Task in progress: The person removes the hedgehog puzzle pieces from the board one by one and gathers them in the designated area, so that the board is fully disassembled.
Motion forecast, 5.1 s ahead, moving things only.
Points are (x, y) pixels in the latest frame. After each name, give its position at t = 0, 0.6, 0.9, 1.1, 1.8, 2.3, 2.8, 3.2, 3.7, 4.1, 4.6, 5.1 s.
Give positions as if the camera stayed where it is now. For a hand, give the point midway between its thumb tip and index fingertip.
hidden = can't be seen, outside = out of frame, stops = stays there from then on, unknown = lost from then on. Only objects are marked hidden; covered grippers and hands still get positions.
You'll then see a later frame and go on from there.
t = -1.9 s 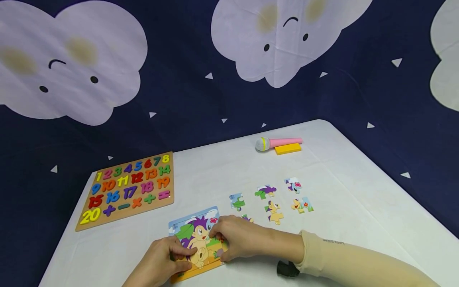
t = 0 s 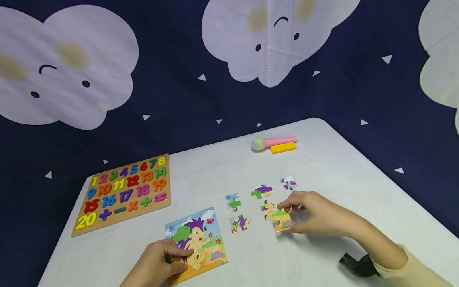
corner puzzle piece with grass and purple rock: (281, 221) (309, 222) (314, 224) stops
left hand: (191, 260) (191, 260) (191, 260) (191, 260) (191, 260) (191, 260) (192, 260) (191, 259) (192, 259) (192, 259) (189, 258) (185, 248)
right hand: (283, 220) (310, 221) (315, 224) (316, 224) (316, 225) (315, 226) (315, 226) (315, 226) (315, 226) (315, 226) (310, 218) (279, 215)

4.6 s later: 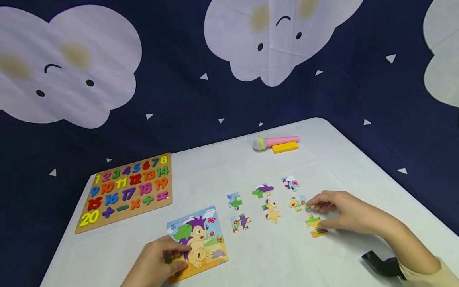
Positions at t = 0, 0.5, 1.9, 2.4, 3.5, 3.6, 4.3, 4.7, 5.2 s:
left hand: (190, 257) (186, 246) stops
right hand: (312, 218) (280, 215) (214, 252) (209, 257) (209, 261) (209, 260) (206, 260) stops

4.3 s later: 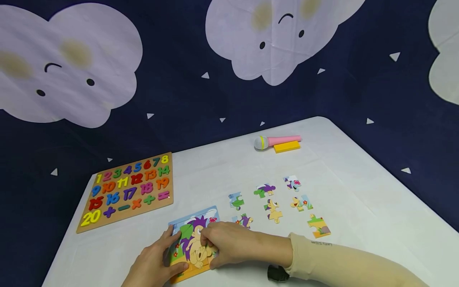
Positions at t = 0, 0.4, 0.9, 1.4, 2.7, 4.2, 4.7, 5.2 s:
puzzle piece with hedgehog belly and feet: (200, 257) (201, 256) (200, 256) (202, 253) (264, 225) (285, 237) stops
right hand: (207, 260) (206, 259) (206, 259) (210, 253) (274, 226) (292, 238) stops

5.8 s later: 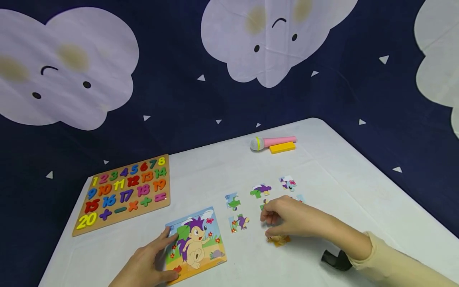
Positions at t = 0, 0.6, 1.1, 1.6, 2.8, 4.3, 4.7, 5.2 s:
corner puzzle piece with red rock and purple spikes: (177, 266) (177, 266) (177, 266) (177, 266) (179, 268) (182, 265) (199, 253) (222, 243)
right hand: (265, 230) (214, 242) (193, 255) (188, 260) (186, 268) (188, 265) (203, 254) (228, 243)

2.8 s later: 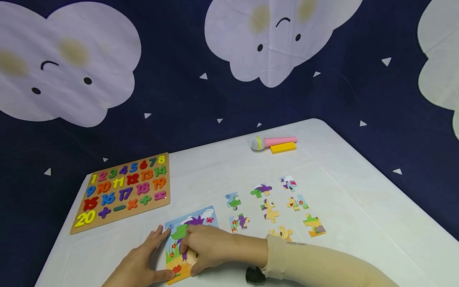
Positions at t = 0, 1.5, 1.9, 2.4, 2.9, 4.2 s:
corner puzzle piece with red rock and purple spikes: (179, 267) (181, 264) (200, 252) (222, 242) (241, 243) (246, 249)
right hand: (186, 267) (188, 264) (204, 253) (229, 243) (247, 245) (251, 250)

